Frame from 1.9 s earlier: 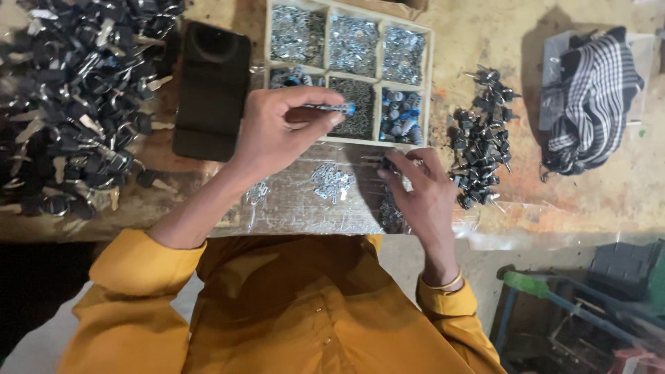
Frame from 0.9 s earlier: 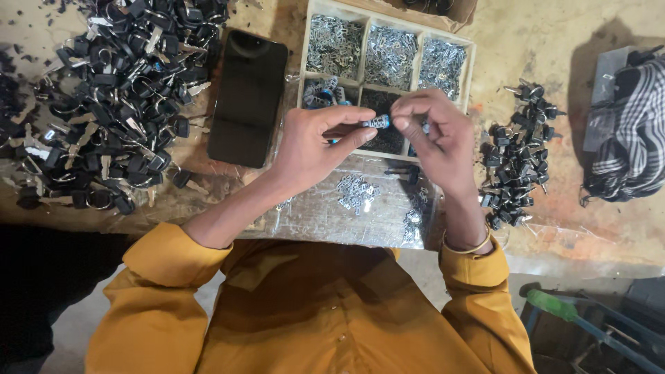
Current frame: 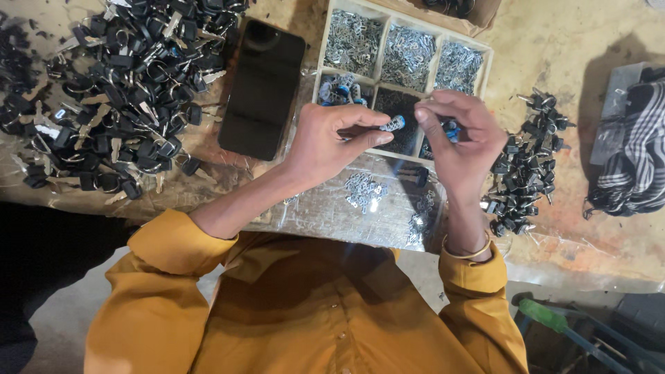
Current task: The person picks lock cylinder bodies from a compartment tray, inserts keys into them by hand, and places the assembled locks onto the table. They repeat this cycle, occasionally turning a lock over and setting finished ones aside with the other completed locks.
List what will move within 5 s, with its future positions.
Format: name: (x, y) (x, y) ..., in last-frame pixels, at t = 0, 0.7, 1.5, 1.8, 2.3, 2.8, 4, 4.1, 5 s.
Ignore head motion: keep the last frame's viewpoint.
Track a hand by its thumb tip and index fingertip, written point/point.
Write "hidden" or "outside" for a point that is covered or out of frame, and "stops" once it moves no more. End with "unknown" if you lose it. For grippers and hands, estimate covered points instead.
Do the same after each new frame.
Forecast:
right hand: (420, 115)/(435, 100) (401, 129)/(424, 96) (409, 126)/(448, 104) (405, 134)/(412, 115) (406, 125)/(413, 117) (396, 131)/(400, 120) (399, 134)/(400, 122) (405, 132)/(405, 121) (401, 133)/(396, 121)

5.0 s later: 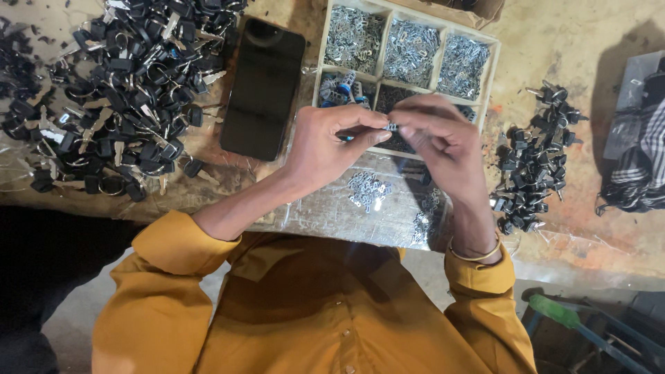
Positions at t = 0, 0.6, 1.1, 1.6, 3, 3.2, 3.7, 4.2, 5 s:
grey lock cylinder with blue end: (391, 127) (395, 126) (397, 129) (399, 128) (399, 127) (400, 126) (397, 118) (352, 198) (342, 225)
left hand: (381, 134)/(385, 121) (383, 133)/(385, 122) (385, 137)/(389, 124) (384, 135)/(388, 122) (385, 133)/(390, 122) (386, 131)/(391, 123) (384, 126)/(384, 115) (339, 208)/(337, 195) (332, 234)/(332, 221)
right hand: (406, 129)/(401, 117) (413, 111)/(416, 109) (409, 127)/(409, 119) (416, 126)/(413, 116) (411, 134)/(405, 114) (418, 119)/(418, 106) (431, 178)/(439, 168) (368, 243)/(385, 215) (368, 237)/(370, 230)

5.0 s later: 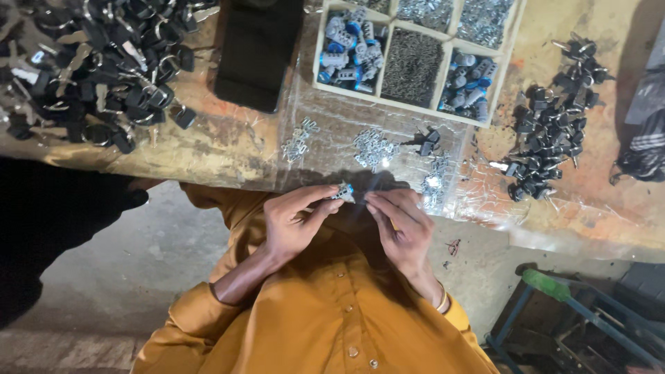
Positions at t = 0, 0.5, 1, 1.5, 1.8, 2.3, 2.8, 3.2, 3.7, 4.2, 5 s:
grey lock cylinder with blue end: (343, 192) (350, 188) (313, 180) (354, 191) (355, 190) (357, 193) (350, 189) (353, 187) (308, 175) (352, 186) (357, 196)
left hand: (333, 202)/(333, 188) (338, 202)/(342, 191) (304, 192)/(303, 179) (345, 204)/(347, 189) (348, 203)/(348, 187) (348, 203)/(351, 194) (342, 202)/(342, 186) (341, 203)/(344, 191) (300, 190)/(296, 177) (344, 198)/(343, 184) (348, 208)/(346, 196)
right hand: (369, 206)/(372, 198) (359, 199)/(366, 189) (335, 168)/(343, 150) (376, 202)/(380, 199) (370, 198)/(378, 193) (370, 200)/(373, 185) (371, 209)/(372, 206) (359, 201)/(368, 193) (333, 153)/(332, 134) (372, 202)/(372, 198) (395, 203)/(394, 194)

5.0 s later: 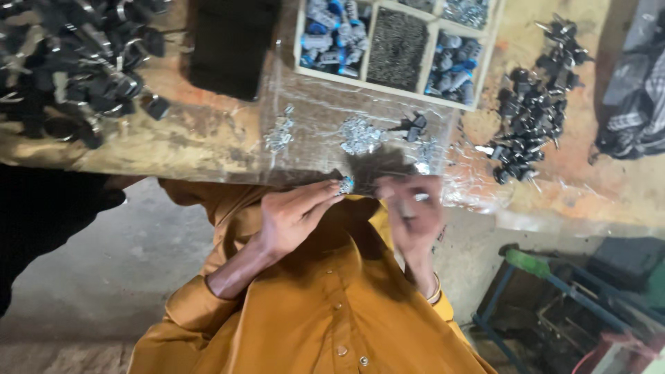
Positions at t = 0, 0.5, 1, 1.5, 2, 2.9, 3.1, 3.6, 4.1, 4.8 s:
left hand: (335, 198)/(333, 186) (330, 196)/(329, 182) (338, 193)/(334, 180) (333, 212)/(344, 202) (327, 198)/(323, 186) (326, 194)/(322, 183) (327, 195)/(322, 183) (329, 194)/(325, 181) (333, 191)/(328, 180) (332, 193)/(334, 184)
right hand: (383, 191)/(382, 183) (372, 204)/(386, 180) (357, 195)/(355, 187) (359, 212)/(362, 202) (376, 203)/(407, 174) (355, 211)/(378, 173) (369, 204)/(403, 170) (372, 188)/(382, 175) (367, 201)/(370, 195) (352, 192)/(373, 176)

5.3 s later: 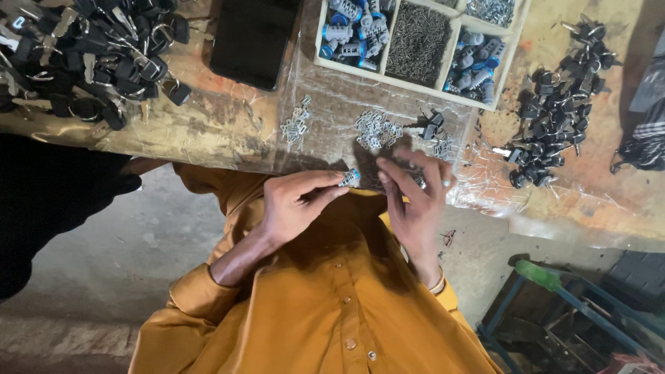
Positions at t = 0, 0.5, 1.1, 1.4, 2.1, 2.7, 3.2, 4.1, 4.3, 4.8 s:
grey lock cylinder with blue end: (349, 179) (349, 176) (349, 176) (350, 175) (359, 186) (347, 195) (356, 191) hidden hidden hidden
black-headed keys on a ring: (431, 125) (431, 125) (431, 125) (431, 125) (431, 125) (431, 136) (398, 191) hidden hidden hidden
small pile of black-headed keys: (557, 108) (557, 108) (557, 108) (557, 108) (557, 108) (557, 108) (557, 108) (557, 108) (557, 108) (537, 121)
left hand: (342, 190)/(340, 175) (342, 189)/(340, 173) (341, 187)/(339, 172) (343, 188)/(341, 171) (346, 197)/(350, 187) (345, 198)/(348, 187) (353, 196)/(353, 185) (357, 180)/(348, 172) (349, 178)/(342, 169) (350, 188)/(346, 176)
right hand: (380, 174)/(382, 162) (368, 193)/(394, 164) (371, 193)/(375, 189) (368, 184)/(373, 181) (359, 199)/(372, 174) (426, 141)/(440, 129) (394, 198)/(399, 184) unknown

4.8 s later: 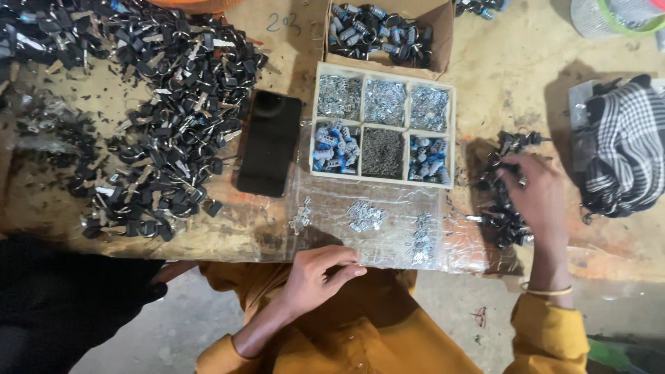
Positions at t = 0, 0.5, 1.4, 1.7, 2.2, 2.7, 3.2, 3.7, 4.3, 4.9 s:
small pile of black-headed keys: (504, 192) (490, 190) (484, 186) (484, 170) stops
black-headed keys on a ring: hidden hidden hidden hidden (515, 166) (417, 204) (416, 204) (416, 204) (416, 204) hidden
grey lock cylinder with blue end: hidden hidden hidden hidden hidden hidden (430, 153) (369, 156) (378, 161) (383, 167)
left hand: (360, 271)/(355, 260) (350, 273)/(346, 261) (331, 269)/(329, 259) (332, 266)/(329, 257) (338, 273)/(337, 264) (397, 181)/(399, 171) (412, 151)/(419, 147) (365, 164)/(371, 147) (372, 171)/(373, 150) (381, 177)/(379, 163)
right hand: (501, 172)/(505, 160) (490, 190)/(485, 176) (489, 235)/(500, 210) (489, 185)/(495, 169) (491, 158)/(491, 155) (409, 212)/(419, 199) (424, 191)/(427, 183) (385, 160)/(389, 155) (393, 157)/(389, 155) (395, 161)/(390, 162)

